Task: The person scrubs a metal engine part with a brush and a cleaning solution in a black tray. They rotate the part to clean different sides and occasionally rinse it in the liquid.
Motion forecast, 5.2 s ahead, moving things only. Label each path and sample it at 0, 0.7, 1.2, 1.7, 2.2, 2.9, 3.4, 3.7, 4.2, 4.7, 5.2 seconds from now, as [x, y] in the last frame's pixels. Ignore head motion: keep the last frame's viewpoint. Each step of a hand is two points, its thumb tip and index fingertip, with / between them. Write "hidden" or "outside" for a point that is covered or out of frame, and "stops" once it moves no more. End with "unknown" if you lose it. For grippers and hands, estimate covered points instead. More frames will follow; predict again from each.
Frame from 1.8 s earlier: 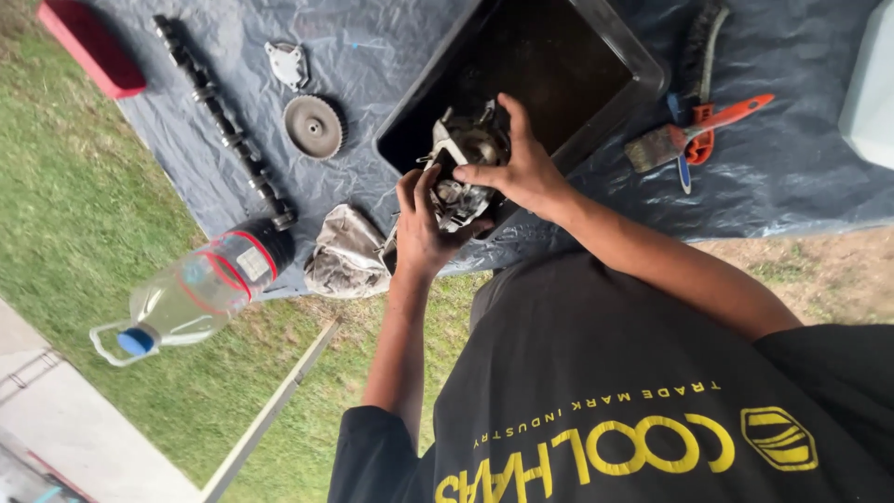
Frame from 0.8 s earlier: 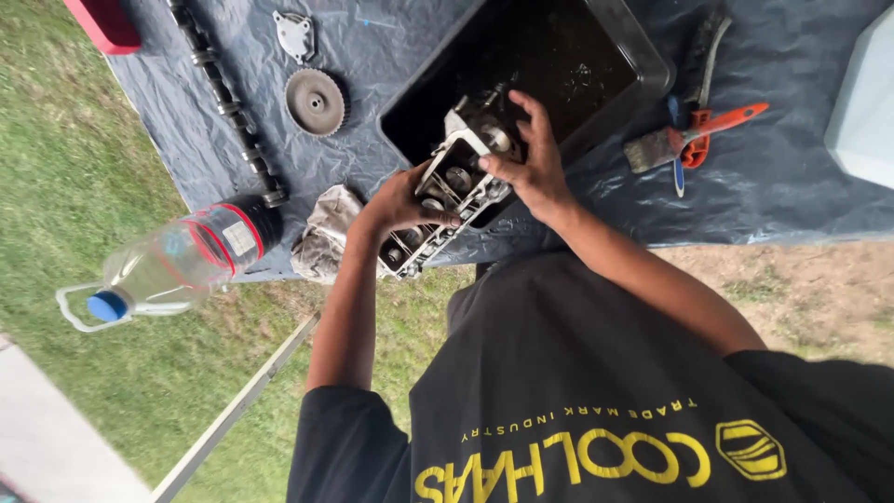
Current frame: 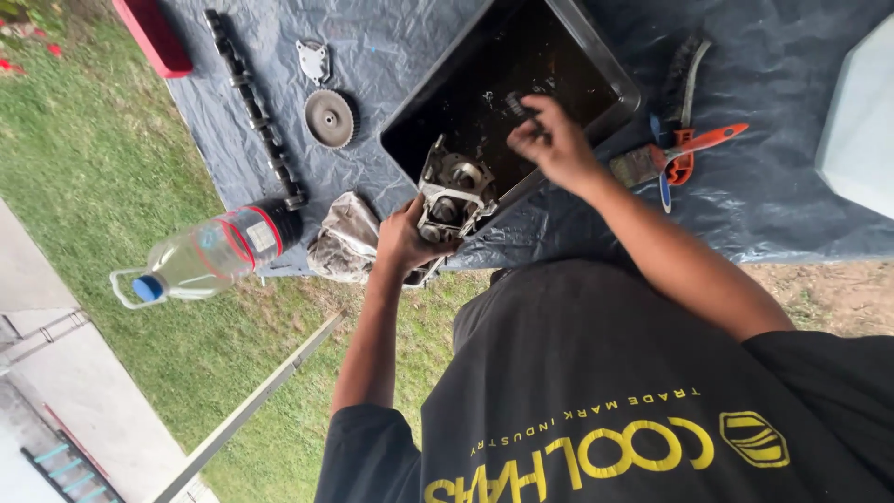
metal engine housing: [450, 207] [463, 149] [500, 133] [481, 144] [473, 146] stops
small dark scrub brush: [528, 117] [566, 92] [570, 108] [551, 79] [554, 90] [544, 72] [543, 92] [552, 81] [562, 83] [551, 71] [553, 75]
left hand: [458, 249]/[428, 196] [485, 181]/[452, 132] [530, 155]/[489, 91] [509, 123]/[493, 79] [491, 121]/[489, 84] [489, 119]/[491, 81] [489, 124]/[490, 85] [490, 117]/[493, 78] [490, 117]/[490, 76] [490, 119]/[494, 76] [494, 126]/[493, 81]
right hand: [510, 142]/[526, 102] [565, 101]/[568, 89] [579, 114]/[564, 99] [563, 79]/[547, 84] [563, 93]/[561, 103] [556, 74]/[549, 82] [547, 93]/[544, 92] [552, 79]/[574, 89] [568, 87]/[592, 96] [550, 69]/[566, 75] [550, 80]/[569, 84]

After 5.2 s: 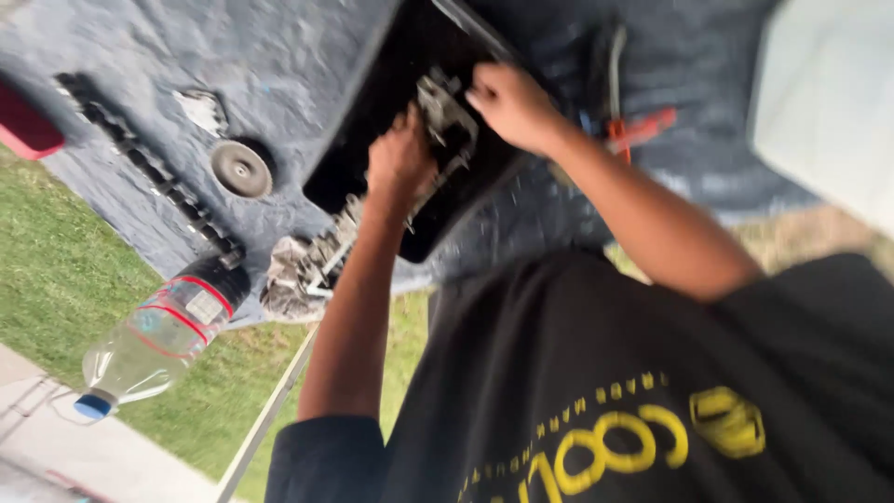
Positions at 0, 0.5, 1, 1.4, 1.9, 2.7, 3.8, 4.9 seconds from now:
metal engine housing: [407, 175] [399, 176] [394, 180] [395, 177] [397, 177] [391, 230] [384, 221] [394, 181]
small dark scrub brush: [471, 92] [475, 106] [466, 103] [474, 101] [474, 104] [540, 100] [494, 136] [486, 111]
left hand: [422, 148]/[411, 100] [418, 149]/[409, 102] [413, 152]/[406, 103] [416, 145]/[405, 94] [415, 143]/[407, 92] [379, 224]/[379, 184] [383, 205]/[390, 182] [422, 150]/[419, 105]
right hand: [469, 96]/[489, 100] [489, 112]/[496, 118] [481, 120]/[477, 111] [478, 104]/[499, 114] [481, 108]/[501, 118] [546, 109]/[554, 117] [487, 132]/[487, 131] [499, 118]/[502, 123]

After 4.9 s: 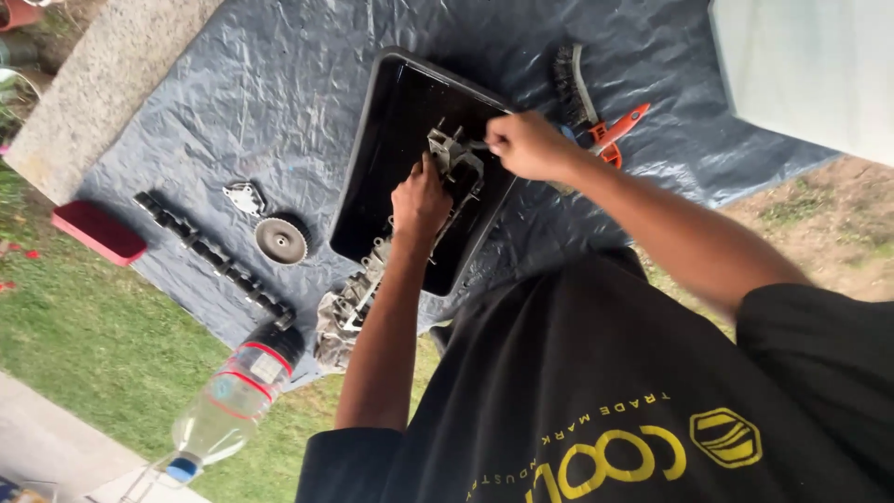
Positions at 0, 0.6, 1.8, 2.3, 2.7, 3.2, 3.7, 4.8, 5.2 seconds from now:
metal engine housing: [415, 224] [420, 214] [425, 216] [429, 213] [422, 219] [420, 217] [417, 210] [379, 292] [373, 293]
small dark scrub brush: [482, 145] [464, 129] [492, 137] [475, 120] [511, 158] [470, 156] [467, 149] [486, 148] [460, 134]
left hand: [434, 191]/[425, 154] [438, 183]/[429, 156] [439, 181]/[433, 156] [442, 169]/[433, 147] [442, 175]/[433, 145] [439, 173]/[434, 151] [432, 169]/[432, 155] [374, 305]/[373, 255] [363, 307]/[370, 277]
right hand: [495, 149]/[499, 153] [481, 141]/[480, 140] [501, 137]/[511, 147] [478, 125]/[487, 128] [524, 161]/[532, 158] [483, 167]/[486, 166] [479, 160]/[481, 158] [494, 160]/[496, 155] [375, 352]/[341, 295]

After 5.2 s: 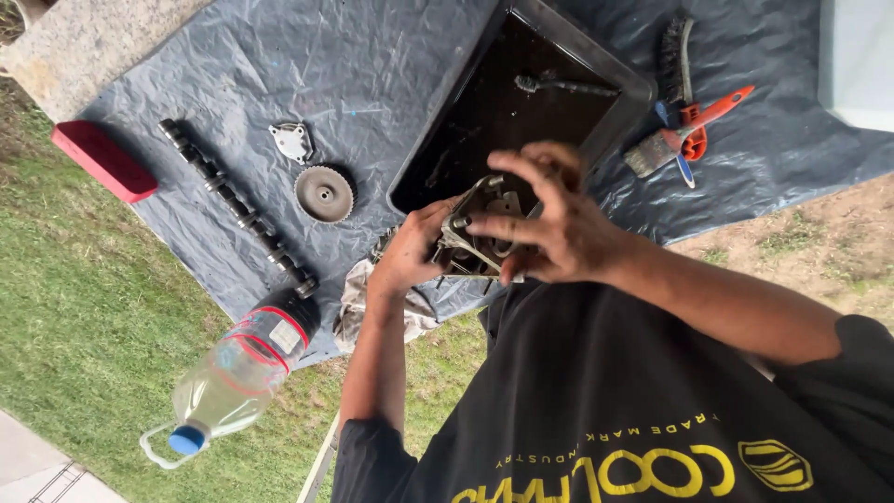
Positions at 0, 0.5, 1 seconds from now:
metal engine housing: [472, 238] [476, 245] [448, 292]
left hand: [458, 253]/[471, 220] [459, 266]/[473, 232] [413, 321]/[413, 333]
right hand: [500, 290]/[467, 223] [539, 208]/[539, 201] [521, 334]/[487, 240]

